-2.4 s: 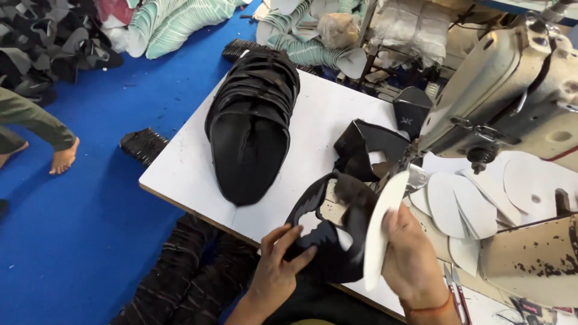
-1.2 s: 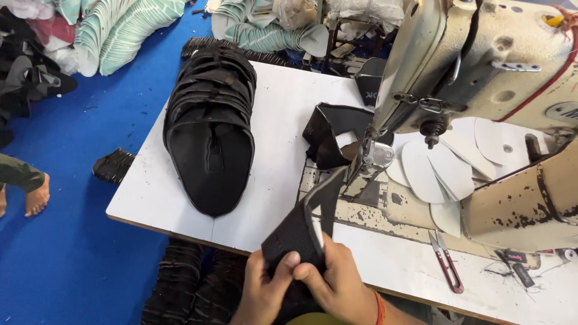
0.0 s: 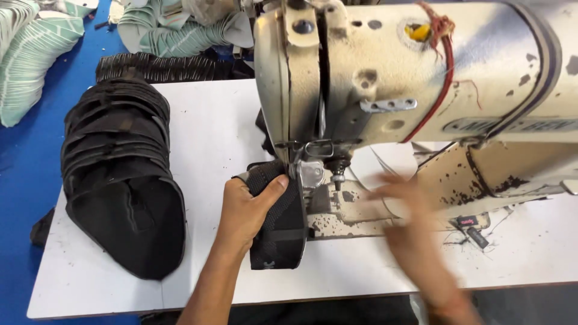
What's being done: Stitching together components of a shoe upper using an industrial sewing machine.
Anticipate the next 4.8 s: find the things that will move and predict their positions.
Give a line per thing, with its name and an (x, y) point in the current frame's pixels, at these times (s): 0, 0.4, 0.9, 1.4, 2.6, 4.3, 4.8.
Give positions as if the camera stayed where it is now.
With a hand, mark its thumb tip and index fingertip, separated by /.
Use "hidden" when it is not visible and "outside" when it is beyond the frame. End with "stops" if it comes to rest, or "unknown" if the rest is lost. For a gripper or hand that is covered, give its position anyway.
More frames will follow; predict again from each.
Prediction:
black shoe upper: (265, 131) (265, 131) (276, 133) (226, 98) hidden hidden hidden
black shoe upper: (278, 217) (277, 219) (284, 224) (271, 217) (272, 200) (277, 171) (197, 97)
left hand: (285, 179)/(288, 180) (286, 181)/(290, 184) (294, 184)/(299, 182) (285, 177)/(291, 172) (287, 237)/(280, 205) (277, 184)/(265, 152) (247, 150)/(229, 124)
right hand: (391, 223)/(378, 194) (506, 186)/(551, 185) (309, 157)/(307, 139) (330, 198)/(326, 205) (303, 234)/(303, 237) unknown

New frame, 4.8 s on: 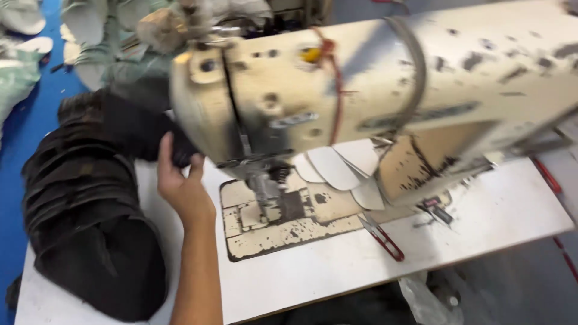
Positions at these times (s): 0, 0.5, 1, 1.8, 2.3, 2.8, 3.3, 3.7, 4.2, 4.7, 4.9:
black shoe upper: (154, 125) (229, 187) stops
black shoe upper: (104, 264) (104, 264) (104, 264) (104, 264) (104, 264) (118, 263) (149, 270) (211, 297) (203, 309) (215, 310) (212, 317)
white heel stiffener: hidden hidden hidden (340, 196) (322, 227) (275, 258) (281, 275) (264, 306) (282, 254) hidden hidden
left hand: (215, 166)/(194, 145) (326, 229)/(324, 227) (342, 189)/(343, 180) (327, 192)/(335, 182) (296, 234)/(302, 220) (171, 278)/(137, 281) (169, 301)/(157, 306) outside/(198, 305) (201, 309)/(210, 309) (224, 324)/(243, 308) (217, 309)/(230, 299)

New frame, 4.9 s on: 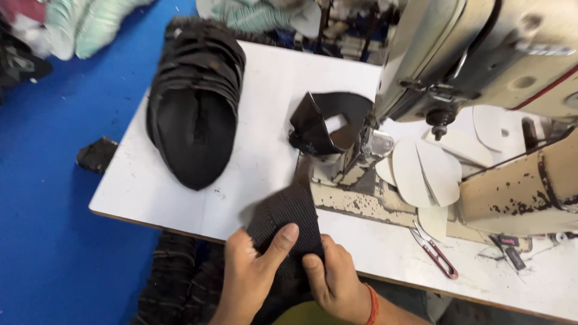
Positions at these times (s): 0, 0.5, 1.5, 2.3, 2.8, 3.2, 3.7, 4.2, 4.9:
black shoe upper: (329, 124) (329, 124) (329, 124) (354, 85) (347, 85) stops
black shoe upper: (285, 230) (336, 192) (337, 173) (337, 159) (323, 162) (324, 159) (336, 154) (336, 152) (325, 154)
left hand: (290, 225)/(295, 225) (346, 166)/(341, 183) (351, 145)/(350, 152) (352, 127)/(352, 129) (339, 134)/(337, 142) (340, 126)/(336, 132) (328, 183)/(319, 134) (339, 187)/(339, 151) (336, 193)/(330, 157)
right hand: (307, 257)/(305, 243) (353, 189)/(349, 195) (403, 187)/(404, 162) (380, 107)/(383, 97) (353, 174)/(346, 178) (349, 182)/(347, 186) (373, 178)/(370, 176) (363, 188)/(361, 188) (341, 201)/(344, 201)

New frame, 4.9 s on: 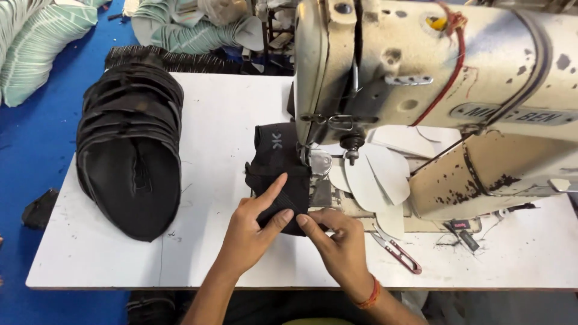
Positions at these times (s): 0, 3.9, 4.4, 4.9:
black shoe upper: (280, 176) (262, 161) stops
white heel stiffener: hidden (368, 205) (376, 202) (332, 236)
left hand: (293, 214)/(285, 178) (364, 204)/(368, 191) (359, 196)/(362, 187) (304, 215)/(304, 213)

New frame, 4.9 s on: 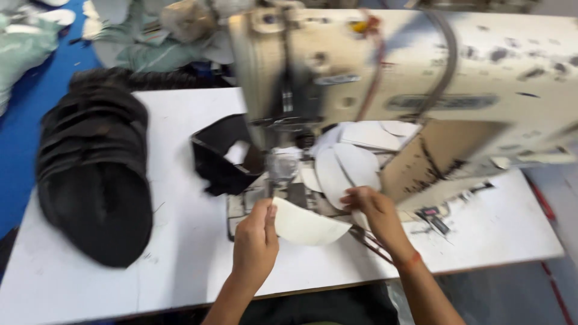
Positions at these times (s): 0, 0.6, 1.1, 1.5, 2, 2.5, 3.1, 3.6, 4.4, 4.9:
black shoe upper: (228, 155) (228, 155) (228, 155) (228, 155) (228, 155) (228, 155) (228, 155) (228, 155) (228, 155) (234, 133)
black shoe upper: (98, 213) (118, 209) (118, 206) (173, 228) (208, 270) (221, 287) (237, 252) (265, 213) (262, 205) (256, 204)
white heel stiffener: (307, 225) (273, 242) (270, 244) (283, 260) (240, 305) (261, 263) hidden hidden hidden hidden
left hand: (278, 208)/(279, 206) (139, 228)/(83, 239) (130, 229)/(104, 239) (179, 296)/(171, 280) (186, 282)/(210, 265) (223, 280)/(224, 273) (246, 240)/(250, 244) (276, 187)/(279, 189) (273, 174)/(274, 182) (266, 174)/(269, 180)
right hand: (354, 201)/(344, 191) (296, 255)/(292, 250) (279, 257)/(287, 253) (277, 241)/(250, 233) (244, 315)/(253, 297) (274, 291)/(247, 257) (263, 264)/(254, 248) (280, 203)/(276, 207) (364, 172)/(363, 154) (262, 148)/(257, 128)

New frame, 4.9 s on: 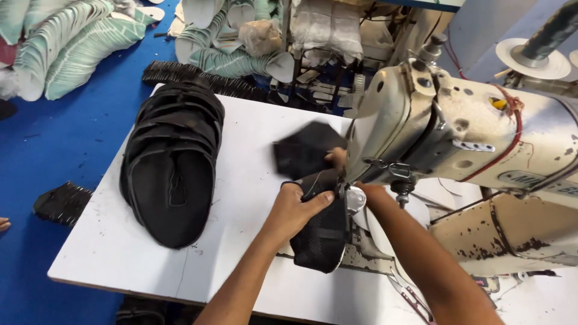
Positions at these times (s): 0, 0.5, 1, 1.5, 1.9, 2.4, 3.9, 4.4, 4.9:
black shoe upper: (307, 150) (305, 115) (305, 115) (305, 115) (305, 115) (305, 115) (305, 115) hidden hidden
black shoe upper: (319, 221) (316, 221) (316, 207) (314, 215) (314, 209) (312, 194) (325, 178) (313, 118) (333, 188)
left hand: (331, 196)/(330, 201) (328, 194)/(325, 202) (330, 182)/(328, 189) (323, 233)/(307, 192) (321, 245)/(316, 207) (322, 215)/(317, 186) (325, 200)/(319, 173) (297, 153)/(301, 125) (317, 236)/(311, 224)
right hand: (321, 169)/(320, 149) (358, 211)/(352, 221) (337, 227)/(333, 233) (333, 252)/(334, 253) (325, 253)/(327, 254) (334, 228)/(328, 227) unknown

